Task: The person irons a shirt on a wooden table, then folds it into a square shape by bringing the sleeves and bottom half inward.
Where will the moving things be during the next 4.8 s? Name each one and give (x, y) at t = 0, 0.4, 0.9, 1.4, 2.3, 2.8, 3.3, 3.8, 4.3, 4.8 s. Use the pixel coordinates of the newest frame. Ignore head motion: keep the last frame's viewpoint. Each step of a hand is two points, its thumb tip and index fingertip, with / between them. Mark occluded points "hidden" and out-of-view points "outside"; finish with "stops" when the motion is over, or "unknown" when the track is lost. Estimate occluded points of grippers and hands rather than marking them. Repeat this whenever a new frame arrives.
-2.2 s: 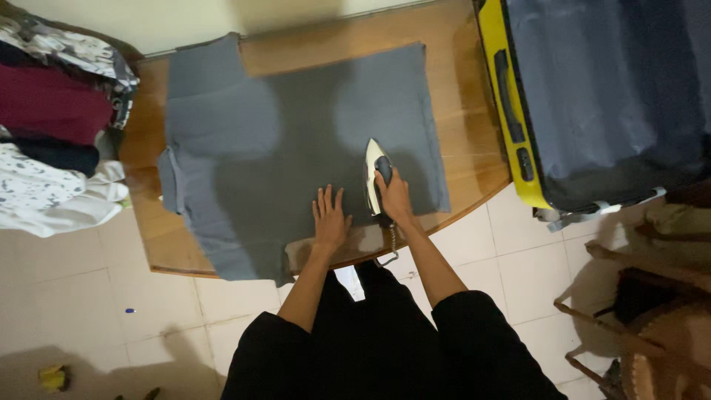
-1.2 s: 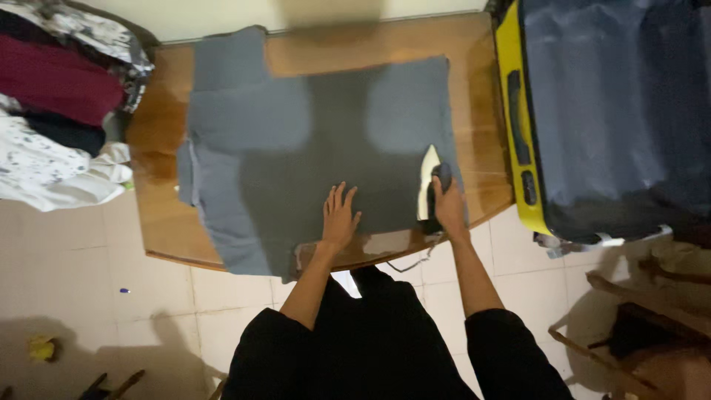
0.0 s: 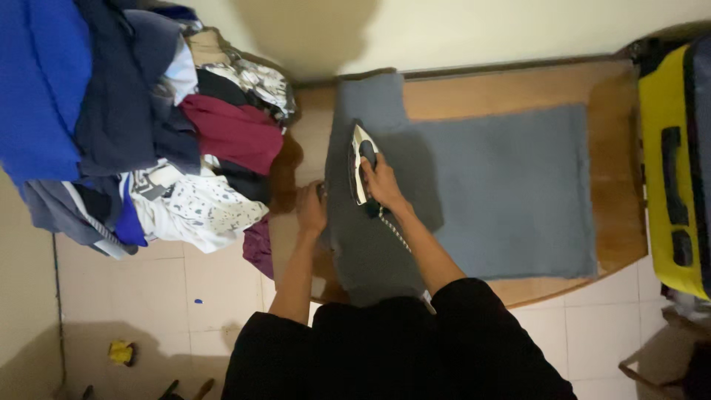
corded clothes iron: (366, 164) (358, 155) (357, 148) (353, 146) (386, 154) (411, 140) (399, 117) (391, 117) (362, 122) (370, 112)
left hand: (323, 193)/(319, 181) (326, 191)/(320, 180) (324, 190)/(324, 180) (325, 188)/(324, 181) (351, 194)/(349, 166) (365, 184)/(352, 155) (362, 168)/(350, 142) (348, 156)/(337, 134) (338, 153)/(329, 131) (342, 153)/(336, 131)
right hand: (362, 157)/(367, 162) (353, 149)/(359, 155) (351, 141)/(355, 149) (348, 138)/(352, 149) (384, 149)/(390, 152) (409, 134)/(414, 139) (399, 109)/(406, 118) (392, 106)/(403, 109) (358, 118)/(368, 119) (368, 108)/(381, 108)

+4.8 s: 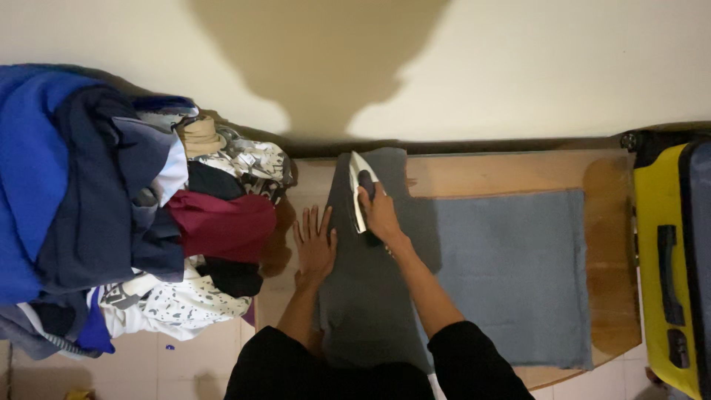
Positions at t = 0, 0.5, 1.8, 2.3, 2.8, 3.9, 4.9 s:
corded clothes iron: (363, 191) (400, 192) (511, 336) (564, 319) (577, 309) (636, 315) (649, 316)
left hand: (333, 231)/(327, 208) (336, 228)/(329, 205) (438, 343)/(430, 315) (442, 340)/(430, 313) (442, 340)/(430, 314) (439, 342)/(432, 316) (433, 305)/(421, 280)
right hand: (361, 189)/(376, 185) (398, 183)/(403, 189) (506, 324)/(503, 319) (542, 328)/(545, 316) (571, 316)/(586, 303) (634, 314)/(655, 310) (495, 307)/(505, 290)

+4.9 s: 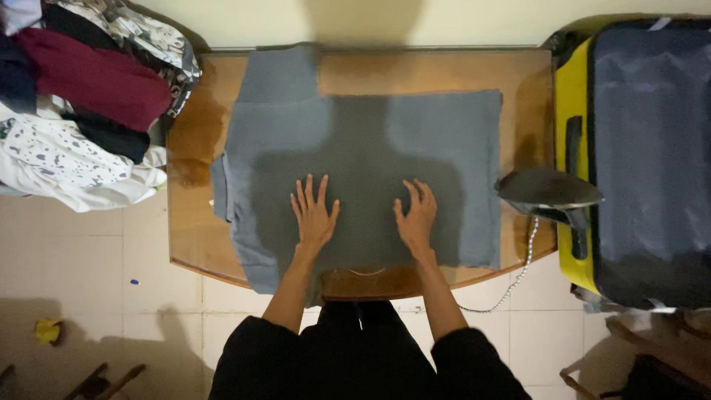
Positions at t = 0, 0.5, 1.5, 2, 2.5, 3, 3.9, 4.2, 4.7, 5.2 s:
grey polo shirt: (361, 180) (361, 180) (361, 165) (357, 163) (356, 165) (354, 191) (356, 170) stops
left hand: (338, 202)/(324, 177) (329, 161)/(309, 133) (305, 195)/(291, 175) (276, 269)/(247, 265) (266, 282)/(265, 283) (235, 304)/(243, 288) (244, 189)/(251, 190) (249, 193)/(251, 192) (240, 229)/(226, 211) (249, 216)/(254, 197)
right hand: (398, 201)/(408, 183) (384, 150)/(406, 128) (442, 181)/(452, 172) (478, 233)/(517, 242) (474, 239)/(487, 238) (483, 270)/(501, 268) (481, 221)/(487, 224) (479, 219)/(495, 229) (370, 229)/(373, 221) (289, 212)/(285, 192)

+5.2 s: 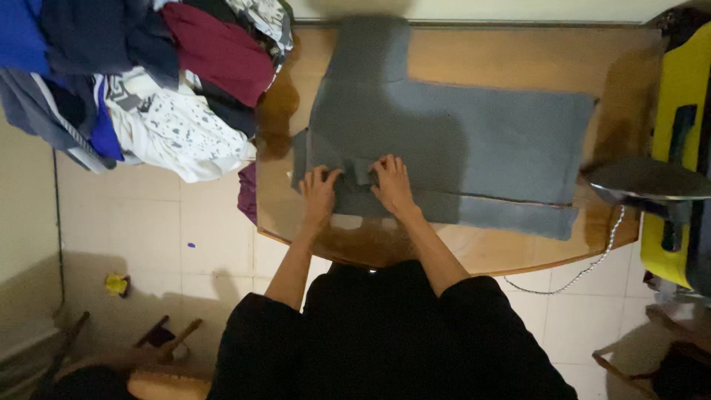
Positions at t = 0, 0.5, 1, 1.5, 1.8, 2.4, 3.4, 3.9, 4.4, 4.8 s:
left hand: (329, 188)/(337, 169) (340, 143)/(339, 141) (333, 137)/(331, 137) (303, 160)/(303, 152) (312, 196)/(300, 186) (312, 213)/(303, 195) (307, 216)/(300, 205) (318, 180)/(316, 164) (337, 130)/(327, 121) (342, 125)/(333, 121)
right hand: (373, 188)/(373, 167) (382, 140)/(388, 132) (393, 139)/(395, 127) (349, 149)/(355, 121) (359, 178)/(359, 172) (392, 207)/(414, 188) (391, 209)/(418, 188) (399, 161)/(403, 155) (392, 144)/(394, 139) (395, 142)/(403, 137)

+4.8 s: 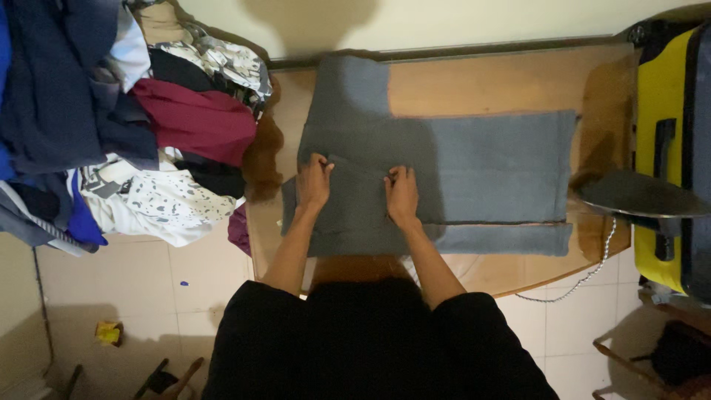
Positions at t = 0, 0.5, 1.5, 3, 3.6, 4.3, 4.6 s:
left hand: (332, 165)/(323, 162) (342, 180)/(338, 173) (309, 235)/(308, 222) (312, 231)/(308, 226) (312, 235)/(309, 223) (298, 256)/(287, 236) (290, 264)/(282, 251)
right hand: (387, 178)/(394, 173) (357, 171)/(354, 178) (372, 225)/(378, 223) (371, 229)/(387, 226) (370, 233)/(380, 230) (372, 232)/(382, 238) (320, 259)/(324, 252)

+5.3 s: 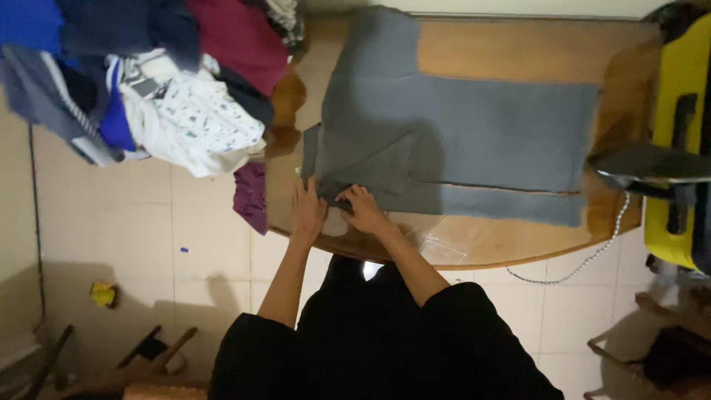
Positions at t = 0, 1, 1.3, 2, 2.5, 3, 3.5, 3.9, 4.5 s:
grey polo shirt: (442, 147) (433, 150) (437, 151) (428, 156) (426, 157) (433, 150) (428, 157) (432, 157) (426, 163)
left hand: (322, 200)/(317, 177) (324, 205)/(306, 184) (349, 162)/(343, 139) (376, 58)/(378, 26) (376, 46)/(365, 46) (368, 94)/(343, 88) (362, 117)/(349, 118) (359, 133)/(353, 143) (344, 140)/(348, 130)
right hand: (343, 214)/(339, 200) (548, 192)/(559, 185) (545, 164)/(551, 155) (540, 96)/(555, 83) (535, 92)/(544, 85) (555, 100)/(556, 100) (525, 84)/(529, 86) (536, 92)/(550, 90) (541, 108)/(534, 111)

